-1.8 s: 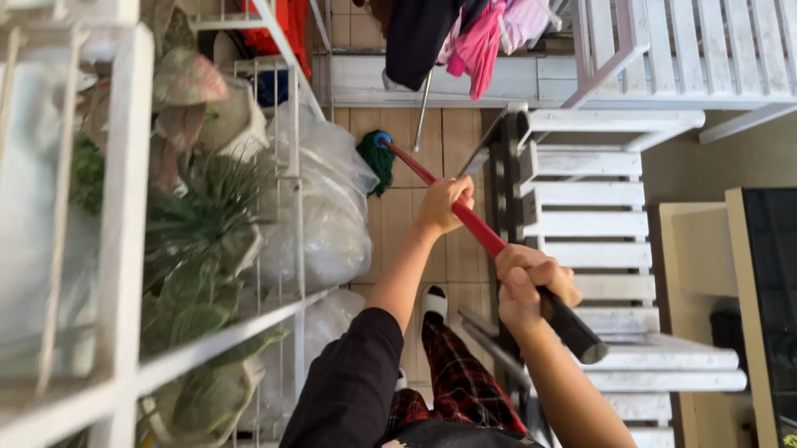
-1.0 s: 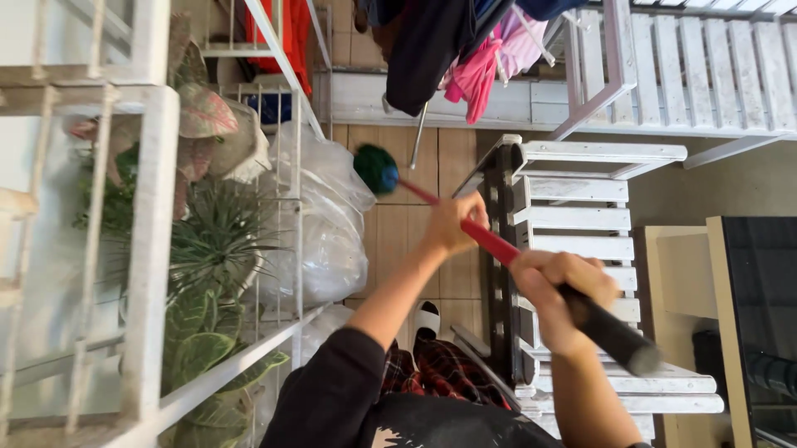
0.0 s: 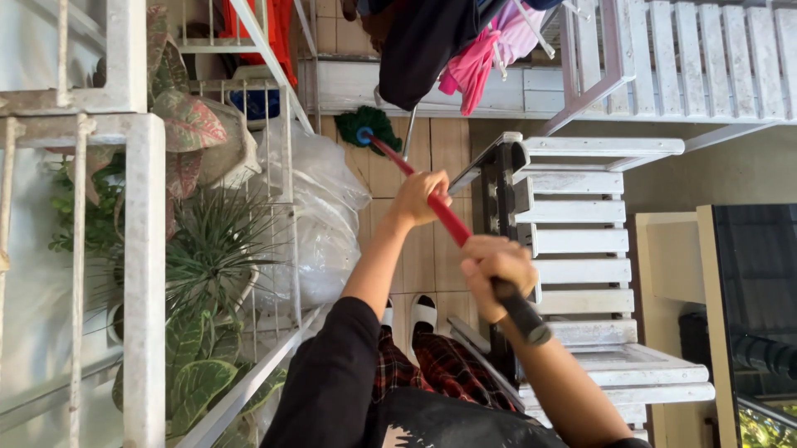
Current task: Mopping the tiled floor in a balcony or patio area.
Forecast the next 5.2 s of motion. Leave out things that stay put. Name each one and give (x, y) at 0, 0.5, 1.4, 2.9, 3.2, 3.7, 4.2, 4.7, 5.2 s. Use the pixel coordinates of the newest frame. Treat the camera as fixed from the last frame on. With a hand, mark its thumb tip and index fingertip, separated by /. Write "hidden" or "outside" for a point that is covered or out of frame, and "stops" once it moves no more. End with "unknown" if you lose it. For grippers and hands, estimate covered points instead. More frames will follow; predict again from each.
red-handled mop with green strings: (443, 213) (483, 253) (520, 221) (506, 217) (515, 257) (455, 316) (567, 378) (480, 389) (536, 412)
left hand: (449, 199)/(440, 192) (491, 241)/(478, 247) (519, 218)/(512, 212) (502, 212)/(494, 207) (504, 246)/(497, 245) (453, 290)/(441, 288) (554, 338)/(544, 333) (471, 338)/(457, 340) (532, 367)/(517, 364)
right hand: (468, 265)/(486, 280) (541, 306)/(569, 330) (590, 267)/(608, 293) (542, 251)/(562, 283) (631, 280)/(630, 306) (535, 425)/(557, 433) outside outside outside

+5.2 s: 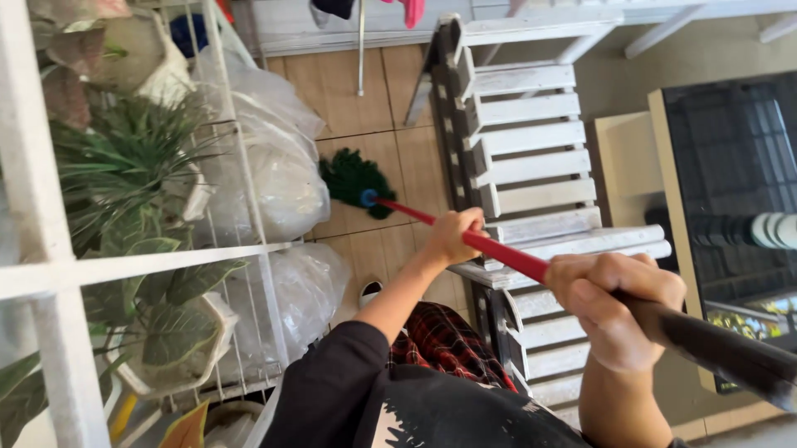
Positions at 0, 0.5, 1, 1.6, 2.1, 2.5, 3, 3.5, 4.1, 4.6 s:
red-handled mop with green strings: (481, 243) (482, 275) (452, 339) (540, 429) outside outside outside outside outside outside
left hand: (486, 233)/(472, 233) (490, 262)/(477, 259) (446, 303)/(434, 305) (524, 372)/(512, 370) (454, 419)/(442, 419) outside outside outside outside outside
right hand: (581, 292)/(606, 313) (559, 333)/(582, 358) (557, 434)/(573, 441) outside outside outside outside outside outside outside

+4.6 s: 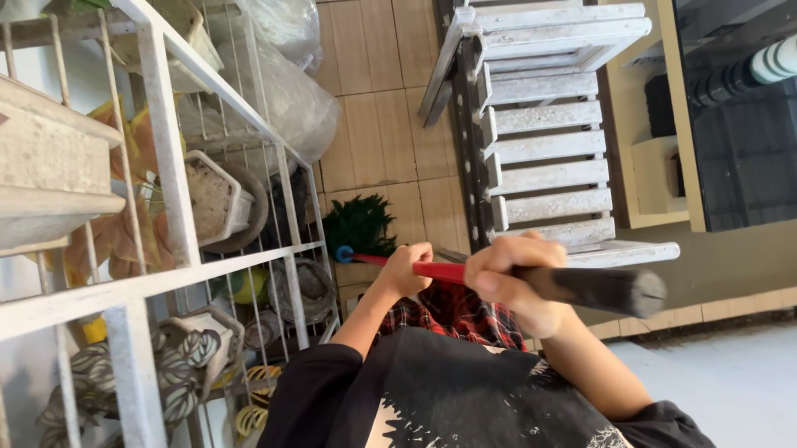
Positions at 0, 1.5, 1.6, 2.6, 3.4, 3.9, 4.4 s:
red-handled mop with green strings: (428, 270) (639, 398) (646, 399) outside outside outside outside
left hand: (432, 266)/(424, 266) (594, 324)/(586, 324) (599, 330)/(590, 330) (791, 335)/(780, 337) outside outside outside
right hand: (481, 273)/(506, 283) outside outside outside outside outside outside

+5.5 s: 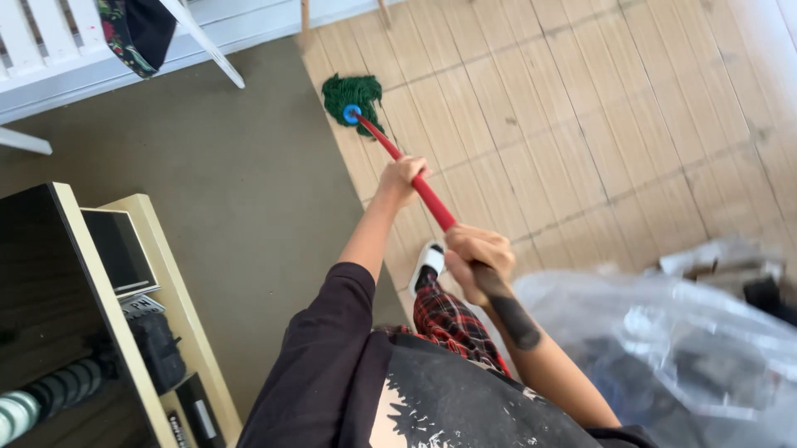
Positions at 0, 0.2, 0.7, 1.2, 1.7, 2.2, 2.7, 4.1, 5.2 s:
red-handled mop with green strings: (426, 194) (434, 118) outside outside outside (520, 216) (584, 373) outside (546, 166)
left hand: (429, 171)/(423, 174) (425, 111)/(423, 113) (441, 1)/(441, 1) outside outside (486, 227)/(481, 233) (539, 356)/(541, 372) outside (510, 178)/(502, 183)
right hand: (452, 251)/(471, 266) (471, 141)/(487, 152) outside outside outside (548, 121)/(541, 114) (638, 350)/(642, 341) outside (587, 42)/(591, 33)

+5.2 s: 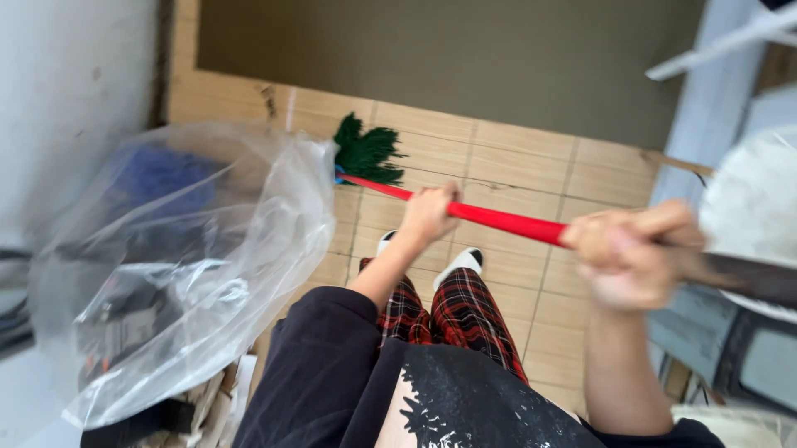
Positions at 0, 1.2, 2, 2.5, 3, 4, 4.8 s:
red-handled mop with green strings: (468, 213) (479, 252) (778, 382) (694, 340) (391, 260) (630, 376) outside
left hand: (453, 210)/(453, 199) (464, 232)/(463, 225) (739, 351)/(723, 346) (653, 317)/(660, 312) (395, 233)/(389, 232) (586, 332)/(594, 324) (710, 395)/(707, 394)
right hand: (631, 235)/(641, 239) (581, 348)/(607, 370) outside outside (450, 336)/(454, 340) outside outside

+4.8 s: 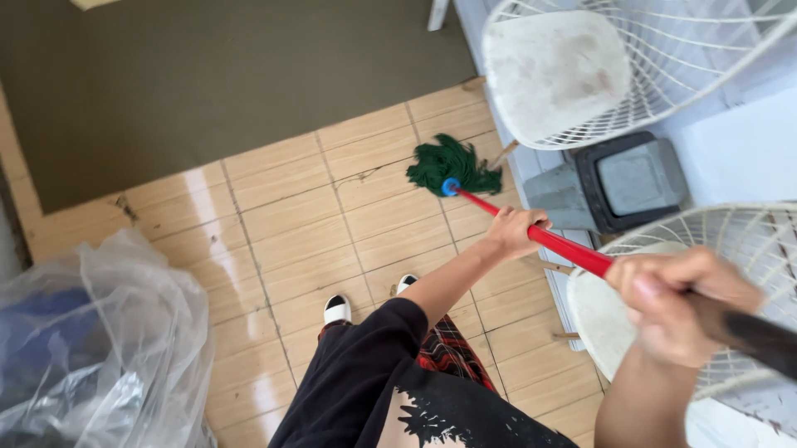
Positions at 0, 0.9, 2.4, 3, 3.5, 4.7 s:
red-handled mop with green strings: (547, 240) (142, 336) (560, 262) (255, 353) (251, 347) (596, 309)
left hand: (544, 231)/(543, 232) (184, 289)/(184, 292) (558, 252)/(553, 251) (290, 309)/(286, 312) (274, 304)/(273, 309) (587, 284)/(578, 288)
right hand: (649, 276)/(666, 298) (103, 407)/(121, 390) (680, 342)/(701, 363) outside/(285, 433) (260, 422)/(281, 414) (755, 428)/(782, 447)

